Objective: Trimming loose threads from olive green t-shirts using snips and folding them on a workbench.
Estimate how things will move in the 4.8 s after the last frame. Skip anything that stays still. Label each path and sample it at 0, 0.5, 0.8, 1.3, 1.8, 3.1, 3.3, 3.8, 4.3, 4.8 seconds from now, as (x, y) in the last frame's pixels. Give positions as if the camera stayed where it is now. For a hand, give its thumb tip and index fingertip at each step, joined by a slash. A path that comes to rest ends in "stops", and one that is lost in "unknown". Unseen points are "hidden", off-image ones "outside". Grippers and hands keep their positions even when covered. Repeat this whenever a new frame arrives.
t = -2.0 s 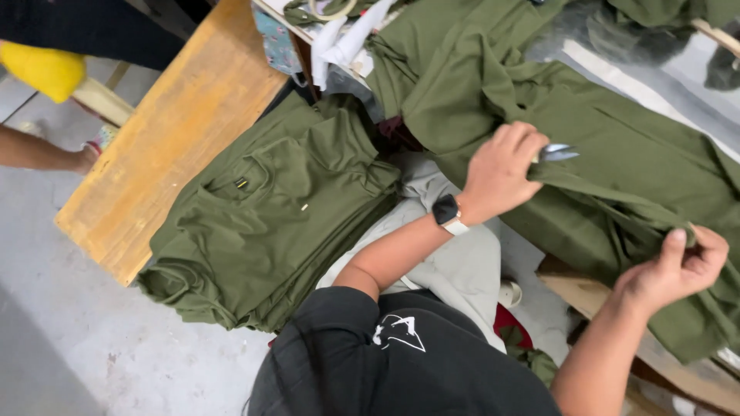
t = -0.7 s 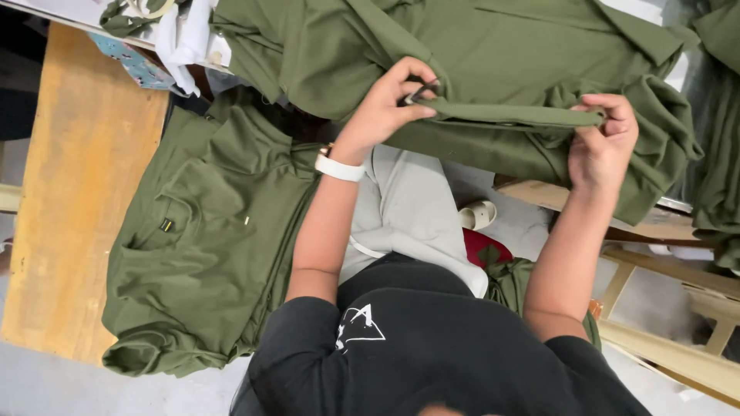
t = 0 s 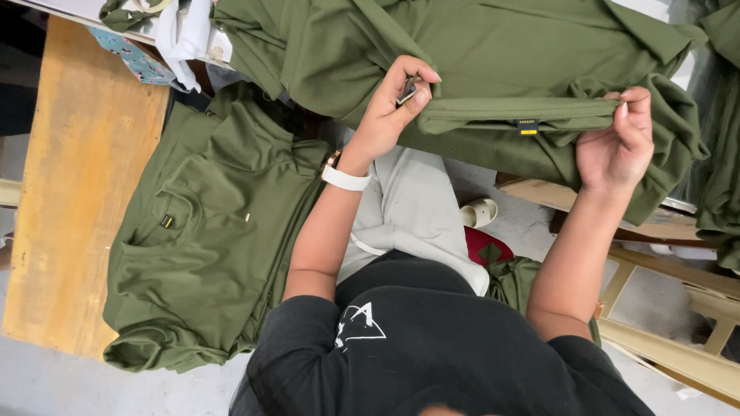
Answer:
metal thread snips: (407, 92) (389, 81) (387, 75) (420, 86) (530, 120) (501, 134) (505, 146) (505, 129) (505, 135) (510, 133)
left hand: (426, 90)/(433, 84) (410, 82)/(411, 81) (407, 81)/(404, 77) (437, 90)/(433, 79) (532, 127)/(534, 113) (498, 120)/(520, 120) (492, 121)/(525, 128) (522, 140)/(504, 113) (513, 143)/(493, 127) (517, 142)/(497, 127)
right hand: (620, 107)/(628, 99) (612, 112)/(621, 105) (601, 128)/(612, 116) (583, 134)/(589, 117) (569, 129)/(569, 120) (521, 138)/(527, 140) stops

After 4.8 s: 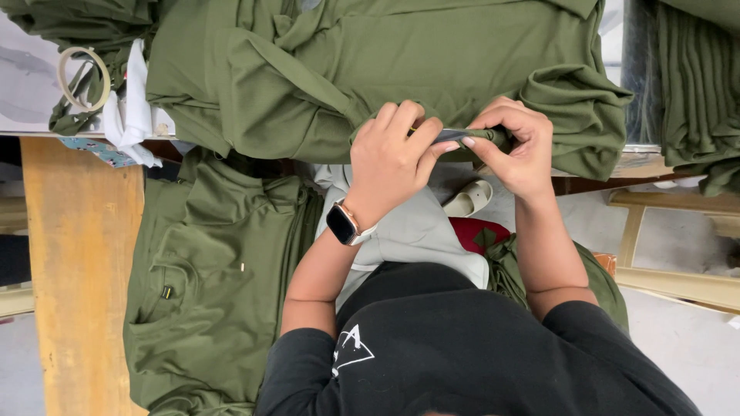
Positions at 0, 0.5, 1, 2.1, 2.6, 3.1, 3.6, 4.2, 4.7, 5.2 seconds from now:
metal thread snips: (444, 135) (444, 135) (442, 135) (443, 133) (444, 131) (442, 127) (444, 124) (425, 75) (433, 13) (429, 25)
left hand: (452, 143)/(431, 133) (452, 142)/(431, 133) (452, 141)/(429, 133) (449, 138)/(430, 132) (452, 140)/(433, 134) (451, 137)/(432, 127) (458, 138)/(439, 120) (459, 65)/(445, 74) (462, 8)/(445, 8) (454, 34)/(446, 16)
right hand: (462, 138)/(470, 136) (463, 137)/(472, 137) (465, 137)/(473, 138) (463, 136)/(471, 138) (463, 135)/(471, 138) (463, 134)/(472, 138) (462, 136)/(470, 133) (506, 95)/(504, 86) (489, 115)/(462, 103) (468, 148)/(468, 121)

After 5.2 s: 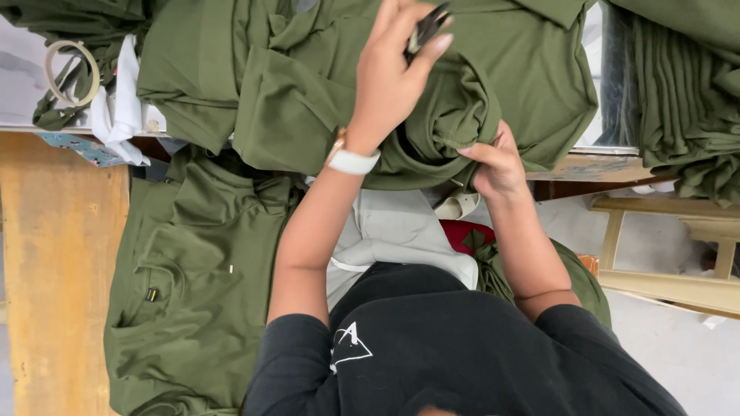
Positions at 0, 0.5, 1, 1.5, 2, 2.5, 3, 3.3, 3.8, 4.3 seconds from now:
olive green t-shirt: (422, 87) (420, 90) (419, 92) (419, 95) (419, 96) (419, 96) (419, 96) (419, 97) (421, 96) (453, 78)
metal thread snips: (425, 29) (397, 132) (411, 134) (435, 147) (419, 151) (414, 135) (422, 143) (432, 145) (379, 135) hidden
left hand: (449, 38)/(441, 21) (432, 121)/(434, 123) (433, 132)/(426, 122) (440, 155)/(427, 132) (428, 128)/(439, 132) (442, 140)/(439, 132) (434, 151)/(421, 135) (441, 156)/(427, 135) (408, 146)/(373, 137) outside/(403, 2)
right hand: (461, 149)/(460, 124) (462, 143)/(464, 124) (464, 141)/(466, 122) (462, 144)/(466, 130) (463, 147)/(465, 123) (463, 150)/(462, 121) (462, 152)/(456, 124) (464, 151)/(456, 127) (497, 135)/(473, 108) unknown

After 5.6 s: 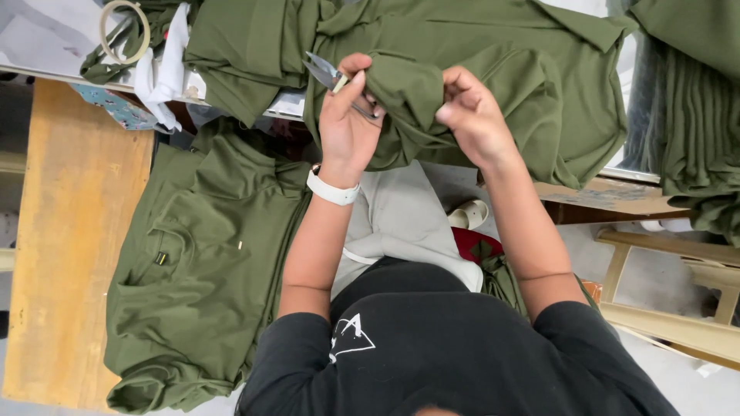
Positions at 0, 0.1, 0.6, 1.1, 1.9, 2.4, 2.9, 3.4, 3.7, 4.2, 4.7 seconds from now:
olive green t-shirt: (468, 87) (466, 88) (464, 88) (468, 90) (511, 92) (476, 86) (474, 87) (456, 77) (447, 83) stops
metal thread snips: (332, 79) (339, 83) (411, 145) (332, 94) (284, 9) outside (552, 127) (369, 59) (417, 88) (391, 88) (422, 149)
left hand: (363, 78)/(367, 67) (370, 81)/(372, 67) (414, 146)/(445, 132) (365, 88)/(367, 61) outside (491, 7)/outside (549, 118)/(556, 77) (385, 47)/(398, 42) (435, 85)/(407, 70) (381, 84)/(383, 80) (422, 144)/(422, 141)
right hand: (439, 101)/(441, 89) (430, 106)/(454, 92) (430, 114)/(427, 106) (456, 122)/(452, 125) unknown

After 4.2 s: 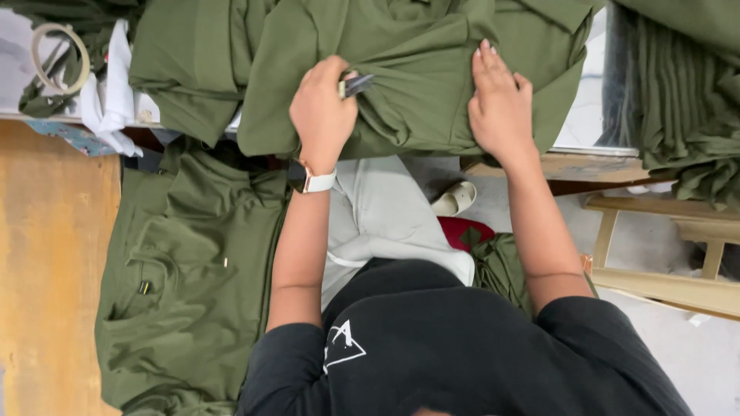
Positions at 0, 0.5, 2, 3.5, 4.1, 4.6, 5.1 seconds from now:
olive green t-shirt: (416, 72) (415, 77) (409, 88) (413, 81) stops
metal thread snips: (353, 84) (393, 146) (373, 139) (413, 154) (419, 153) (425, 140) (425, 136)
left hand: (341, 81)/(344, 77) (392, 141)/(391, 137) (385, 128)/(383, 133) (415, 138)/(423, 144) (448, 137)/(451, 125) (437, 146)/(418, 132) (435, 144)/(415, 134)
right hand: (482, 95)/(477, 53) (410, 132)/(402, 105) (448, 130)/(447, 136) (489, 131)/(483, 129) (487, 137)/(483, 137) stops

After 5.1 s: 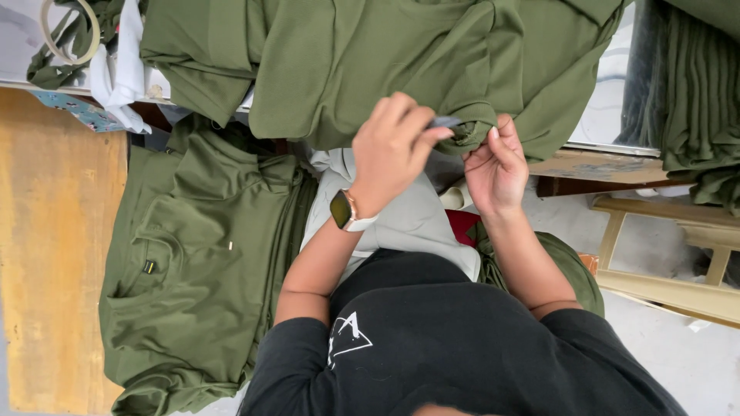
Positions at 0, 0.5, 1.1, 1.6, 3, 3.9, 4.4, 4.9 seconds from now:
olive green t-shirt: (434, 67) (434, 65) (430, 67) (429, 66) (450, 40) (444, 40) (445, 48) (459, 52)
metal thread snips: (439, 124) (367, 102) (356, 101) (385, 136) hidden outside outside outside
left hand: (449, 132)/(429, 122) (387, 108)/(391, 106) (377, 99)/(381, 104) (412, 135)/(403, 121) outside outside unknown
right hand: (498, 132)/(493, 131) (514, 118)/(496, 101) (524, 130)/(516, 133) (482, 145)/(506, 137) (319, 45)/outside (305, 54)/outside (310, 55)/outside (493, 41)/(494, 14)

